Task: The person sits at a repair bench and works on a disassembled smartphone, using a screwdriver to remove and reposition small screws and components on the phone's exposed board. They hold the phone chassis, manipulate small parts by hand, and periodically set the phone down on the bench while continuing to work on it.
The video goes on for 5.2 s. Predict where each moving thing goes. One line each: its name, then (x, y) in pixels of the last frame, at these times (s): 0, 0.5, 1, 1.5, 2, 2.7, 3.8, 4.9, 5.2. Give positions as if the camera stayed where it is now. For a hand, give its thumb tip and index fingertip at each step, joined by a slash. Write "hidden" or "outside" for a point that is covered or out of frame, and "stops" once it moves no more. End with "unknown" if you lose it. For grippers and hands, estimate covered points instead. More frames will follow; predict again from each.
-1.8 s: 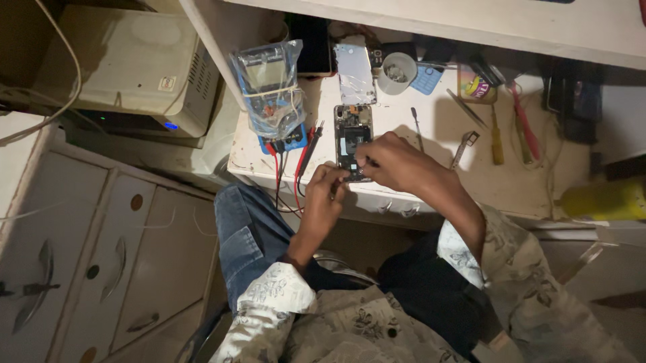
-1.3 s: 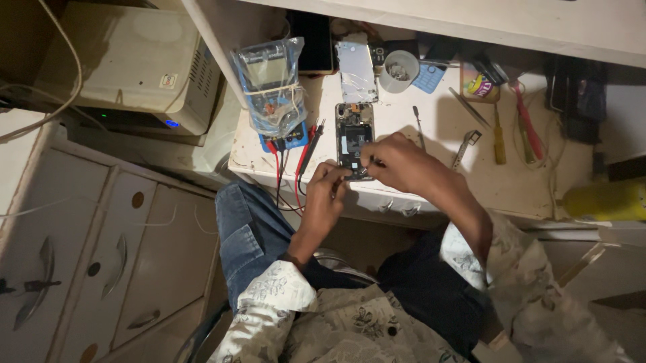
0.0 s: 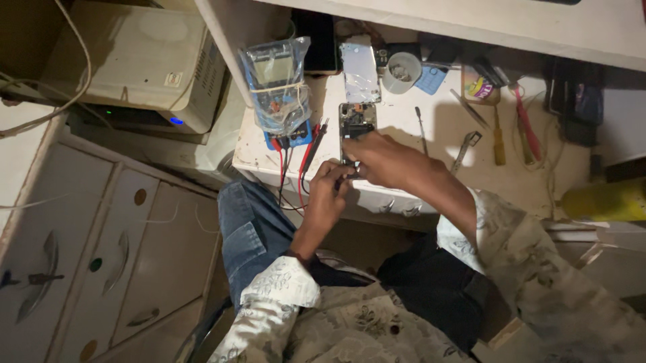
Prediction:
silver precision screwdriver: hidden hidden hidden hidden (421, 129) (443, 160) (431, 185) (408, 204) (404, 205)
left hand: (346, 183)/(353, 170) (345, 183)/(352, 171) (347, 182)/(352, 171) (348, 181)/(351, 171) (341, 200)/(356, 179) (364, 192)/(365, 180) (379, 155)/(384, 156) (366, 169)/(373, 168) (362, 168)/(368, 168)
right hand: (359, 168)/(348, 154) (361, 166)/(355, 157) (369, 171)/(360, 164) (366, 166)/(363, 166) (423, 138)/(416, 132) (441, 162)/(439, 153) (432, 195)/(432, 179) (408, 213)/(415, 194) (407, 215)/(411, 197)

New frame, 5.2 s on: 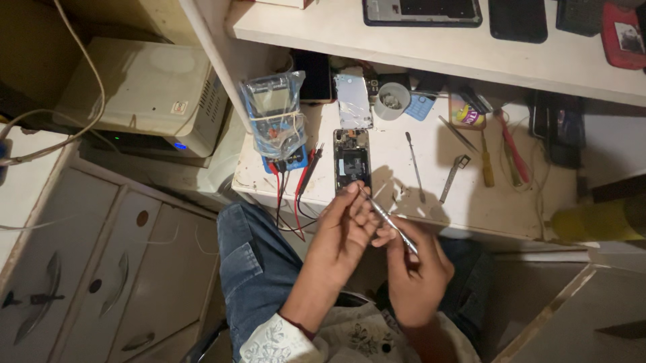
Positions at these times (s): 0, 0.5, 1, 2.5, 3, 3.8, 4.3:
silver precision screwdriver: (391, 224) (379, 235) (363, 234) (371, 212) (372, 205) (365, 196) (359, 185)
left hand: (351, 189)/(357, 189) (350, 203)/(360, 210) (345, 218)/(350, 216) (359, 203)/(366, 205) (360, 205)/(359, 200) (351, 211)/(358, 204) (339, 216)/(340, 205)
right hand: (394, 234)/(397, 217) (383, 247)/(386, 229) (371, 258)/(370, 243) (381, 229)/(378, 212) (377, 217)/(373, 202) (371, 205)/(368, 192) (364, 189)/(367, 186)

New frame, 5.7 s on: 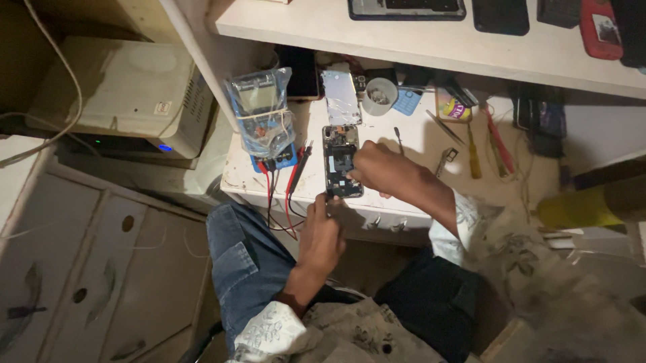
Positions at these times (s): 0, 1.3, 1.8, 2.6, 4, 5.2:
silver precision screwdriver: (349, 177) hidden hidden hidden (354, 187) (417, 180)
left hand: (337, 239)/(335, 198) (340, 231)/(336, 199) (342, 229)/(338, 206) (343, 229)/(340, 201) (343, 234)/(343, 192) (345, 233)/(350, 193)
right hand: (351, 177)/(367, 179) (352, 178)/(353, 172) (353, 182)/(357, 173) (357, 175)/(361, 177) (364, 191)/(359, 187) (418, 185)/(415, 173)

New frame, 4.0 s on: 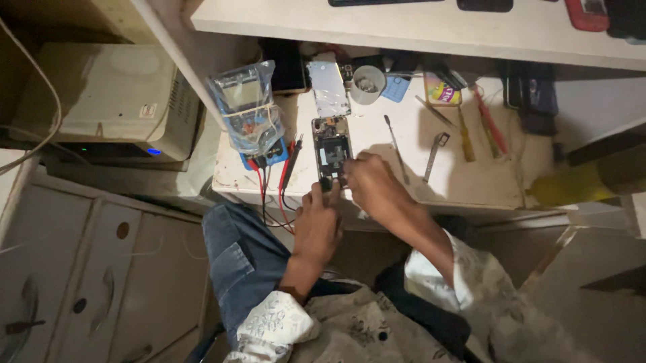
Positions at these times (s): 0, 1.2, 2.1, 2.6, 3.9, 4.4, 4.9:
silver precision screwdriver: (345, 175) (409, 164) (396, 185) (394, 191) (365, 237) (379, 225) (368, 204)
left hand: (337, 224)/(335, 182) (340, 223)/(342, 182) (361, 167)/(359, 153) (355, 162)/(361, 162) (339, 217)/(345, 215) (357, 207)/(362, 203) (355, 192)/(358, 190)
right hand: (355, 179)/(350, 175) (410, 170)/(407, 157) (403, 192)/(394, 181) (398, 199)/(391, 186) (379, 259)/(372, 238) (383, 241)/(378, 222) (378, 215)/(371, 198)

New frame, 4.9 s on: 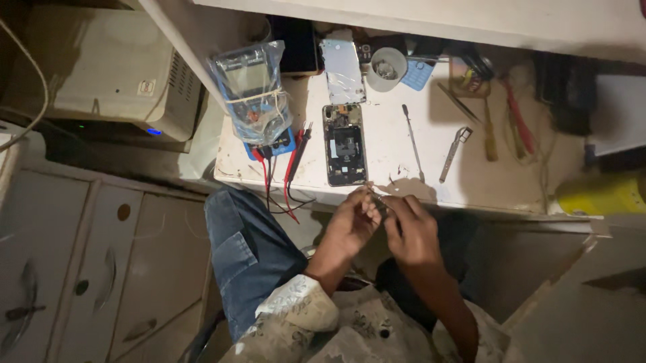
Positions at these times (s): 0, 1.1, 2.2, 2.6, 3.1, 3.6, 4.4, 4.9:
silver precision screwdriver: (380, 205) (375, 192) (373, 181) (372, 177) (367, 169) (367, 171) stops
left hand: (365, 186)/(369, 184) (368, 182)/(365, 186) (320, 216)/(330, 213) (326, 216)/(332, 216) (354, 217)/(348, 178) stops
right hand: (390, 218)/(384, 199) (385, 205)/(376, 192) (381, 184)/(380, 185) (377, 176)/(377, 173) (377, 170)/(369, 164) (377, 171)/(369, 166) (370, 180)/(377, 176) (370, 180)/(374, 178)

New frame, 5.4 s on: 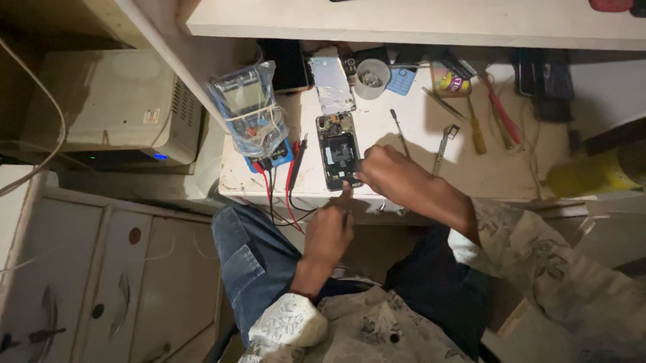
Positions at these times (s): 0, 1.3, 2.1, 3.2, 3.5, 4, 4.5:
silver precision screwdriver: (357, 169) hidden (428, 148) (421, 206) (401, 240) (412, 273) (409, 276)
left hand: (350, 217)/(346, 184) (349, 216)/(348, 181) (352, 207)/(349, 188) (384, 194)/(388, 195) (355, 224)/(348, 211) (348, 242)/(333, 202) (348, 247)/(339, 203)
right hand: (362, 180)/(369, 179) (367, 181)/(364, 179) (429, 158)/(420, 143) (424, 216)/(419, 196) (408, 251)/(400, 234) (417, 280)/(406, 260) (415, 288)/(409, 267)

